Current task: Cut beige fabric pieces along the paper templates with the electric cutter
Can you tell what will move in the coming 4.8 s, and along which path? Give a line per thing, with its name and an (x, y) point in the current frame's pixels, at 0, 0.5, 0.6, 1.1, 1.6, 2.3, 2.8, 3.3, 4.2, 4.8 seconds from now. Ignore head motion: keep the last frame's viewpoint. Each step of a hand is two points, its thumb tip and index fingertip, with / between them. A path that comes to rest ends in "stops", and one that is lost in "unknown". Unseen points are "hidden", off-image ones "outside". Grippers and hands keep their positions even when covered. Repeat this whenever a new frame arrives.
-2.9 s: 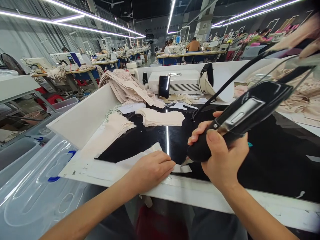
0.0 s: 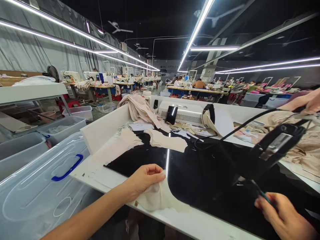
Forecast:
teal thread snips: (262, 193) (228, 195) (221, 195) (176, 197) (176, 195) (181, 195) (178, 201) (177, 202) (189, 198) (251, 196)
beige fabric piece: (157, 195) (161, 201) (161, 201) (161, 204) (162, 205) (161, 206) (160, 208) (159, 210) (155, 229) (163, 218)
left hand: (174, 181)/(160, 178) (178, 181)/(166, 184) (179, 182)/(166, 186) (182, 190)/(168, 189) (184, 187)/(168, 191) (185, 192)/(169, 193) (175, 198)/(168, 198) (170, 199)/(165, 203) (173, 221)/(165, 222) (183, 202)/(167, 202)

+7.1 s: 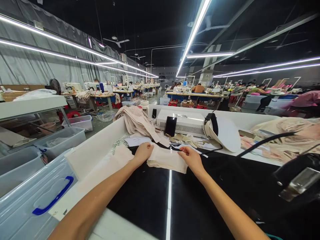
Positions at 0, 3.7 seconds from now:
left hand: (157, 146)/(153, 144) (125, 157)/(123, 151)
right hand: (175, 149)/(178, 145) (232, 218)/(224, 208)

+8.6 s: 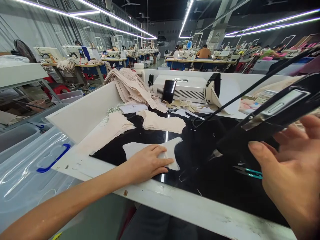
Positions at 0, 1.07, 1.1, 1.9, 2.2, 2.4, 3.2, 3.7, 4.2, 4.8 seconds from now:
black electric cutter: (273, 117) (259, 145) (258, 145) (254, 143) (254, 143) (254, 142) (261, 135) (260, 136) (257, 136) (291, 134)
beige fabric piece: (155, 151) (157, 154) (157, 154) (157, 153) (157, 154) (157, 153) (155, 154) (155, 153) (155, 153) (153, 162)
left hand: (168, 170)/(173, 162) (186, 178)/(183, 178) (186, 178)/(183, 178) (183, 180)/(186, 176) (182, 179)/(184, 176) (182, 179)/(184, 175) (178, 178)/(183, 176) (178, 178)/(183, 176) (177, 177)/(182, 175) (169, 193)/(176, 188)
right hand: (227, 146)/(282, 123) (224, 148)/(232, 130) (223, 148)/(232, 130) (214, 146)/(229, 130) (216, 146)/(228, 135) (215, 145)/(231, 130) (216, 141)/(228, 129) (211, 140)/(228, 128) (209, 141)/(224, 129) (232, 135)/(246, 130)

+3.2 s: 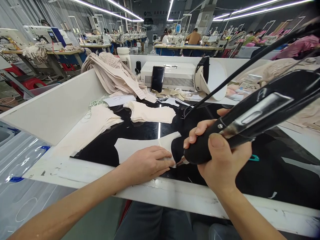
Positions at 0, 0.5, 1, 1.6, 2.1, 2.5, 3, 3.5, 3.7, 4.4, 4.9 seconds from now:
black electric cutter: (250, 119) (249, 119) (245, 120) (279, 115) (240, 106) (238, 106) (244, 106) (238, 107) (244, 105) (244, 109) (247, 109)
beige fabric piece: (146, 147) (146, 146) (146, 146) (144, 155) (136, 163) stops
left hand: (169, 168)/(174, 164) (169, 167)/(174, 164) (168, 167)/(173, 164) (161, 183)/(167, 178) (178, 161)/(179, 159) (173, 159)/(176, 155) stops
right hand: (205, 130)/(217, 115) (199, 128)/(216, 114) (198, 129)/(212, 115) (221, 121)/(233, 115) (205, 110)/(213, 113) (199, 113)/(211, 114) (209, 109)/(214, 113) (202, 111)/(213, 113) (207, 111)/(215, 114) (209, 115)/(215, 115) (212, 115)/(219, 113)

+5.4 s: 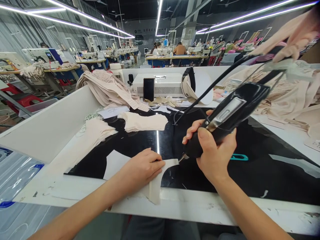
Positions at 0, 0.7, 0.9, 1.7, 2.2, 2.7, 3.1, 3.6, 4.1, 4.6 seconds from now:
black electric cutter: (226, 119) (220, 114) (211, 115) (223, 115) (217, 120) (221, 121) (225, 123) (225, 131) stops
beige fabric piece: (137, 172) (139, 172) (139, 172) (139, 172) (138, 172) (138, 171) (141, 168) (144, 161) stops
left hand: (161, 166)/(163, 168) (160, 167)/(164, 167) (161, 167)/(164, 169) (161, 165)/(164, 168) (161, 165)/(163, 169) (159, 166)/(164, 167) (147, 169)/(156, 172) (147, 164)/(156, 168) (148, 166)/(158, 166) (171, 200)/(168, 169)
right hand: (193, 126)/(205, 121) (191, 121)/(199, 117) (182, 123)/(194, 116) (193, 122)/(201, 116) (189, 129)/(198, 120) (190, 127)/(202, 120) (190, 131)/(204, 125) (188, 138)/(202, 133) (184, 140)/(200, 135) (186, 141)/(203, 130)

